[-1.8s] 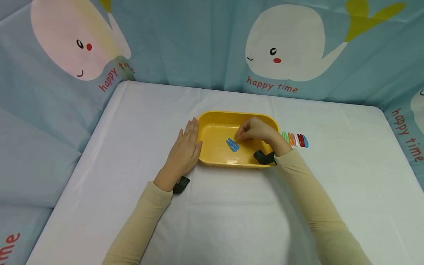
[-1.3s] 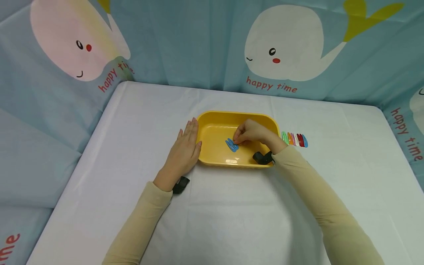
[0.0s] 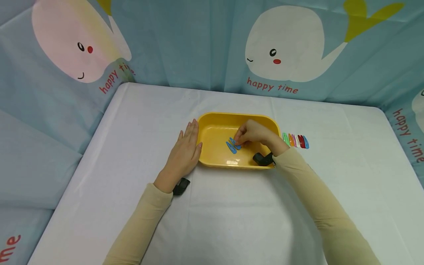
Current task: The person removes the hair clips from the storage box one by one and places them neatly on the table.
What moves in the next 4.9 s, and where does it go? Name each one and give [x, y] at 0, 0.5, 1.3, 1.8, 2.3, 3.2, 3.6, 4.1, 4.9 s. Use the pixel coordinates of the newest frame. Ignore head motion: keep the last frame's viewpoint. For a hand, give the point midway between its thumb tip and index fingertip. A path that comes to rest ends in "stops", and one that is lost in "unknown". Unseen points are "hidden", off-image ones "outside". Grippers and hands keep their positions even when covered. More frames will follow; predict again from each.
blue hair clip: [235, 144] [235, 142] [241, 136] [247, 136] [261, 136] [275, 131] [282, 129] [291, 129] [297, 129]
right hand: [232, 142] [232, 141] [240, 136] [246, 136] [259, 137] [273, 132] [281, 130] [290, 129] [297, 130]

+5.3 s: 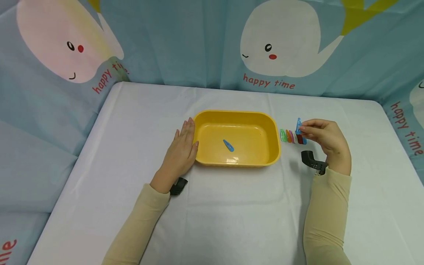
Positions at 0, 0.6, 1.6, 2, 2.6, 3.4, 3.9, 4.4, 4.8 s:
blue hair clip: [299, 127] [305, 129] [309, 135] [307, 136] stops
right hand: [298, 128] [305, 129] [308, 134] [307, 136] [306, 137] [306, 137] [308, 137] [306, 137] [307, 134]

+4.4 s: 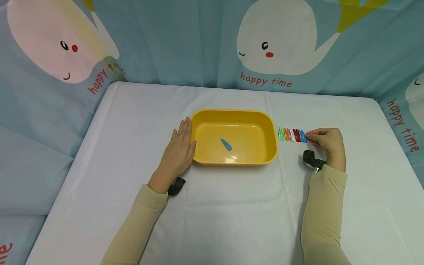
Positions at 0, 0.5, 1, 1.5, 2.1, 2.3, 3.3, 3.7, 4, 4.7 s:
right hand: [304, 135] [305, 132] [304, 128] [302, 124] [286, 123] [284, 124] [270, 129] [263, 130] [253, 130] [238, 131]

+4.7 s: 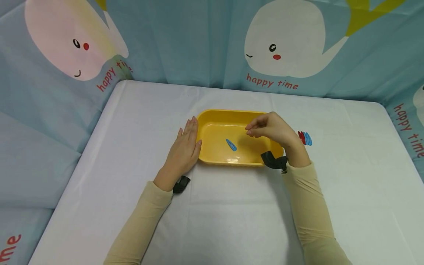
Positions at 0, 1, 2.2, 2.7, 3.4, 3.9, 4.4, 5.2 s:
blue hair clip: [231, 145] [231, 145] [231, 146] [233, 145] [234, 142] [239, 138] [247, 137] [258, 136]
right hand: [244, 132] [233, 134] [228, 145] [229, 145] [230, 141] [237, 137] [245, 136] [256, 137]

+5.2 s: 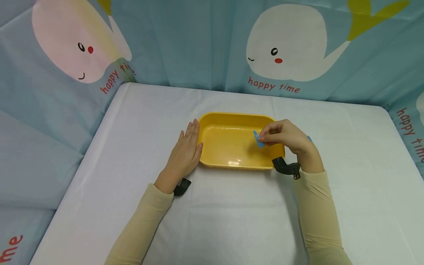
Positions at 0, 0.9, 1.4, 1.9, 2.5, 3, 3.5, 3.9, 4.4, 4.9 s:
blue hair clip: [259, 139] [273, 137] [279, 137] [283, 136] [292, 135] [298, 134] [304, 135] [308, 136] [315, 138] hidden
right hand: [257, 140] [271, 138] [278, 138] [283, 137] [291, 135] [298, 134] [303, 135] [309, 136] [316, 137] unknown

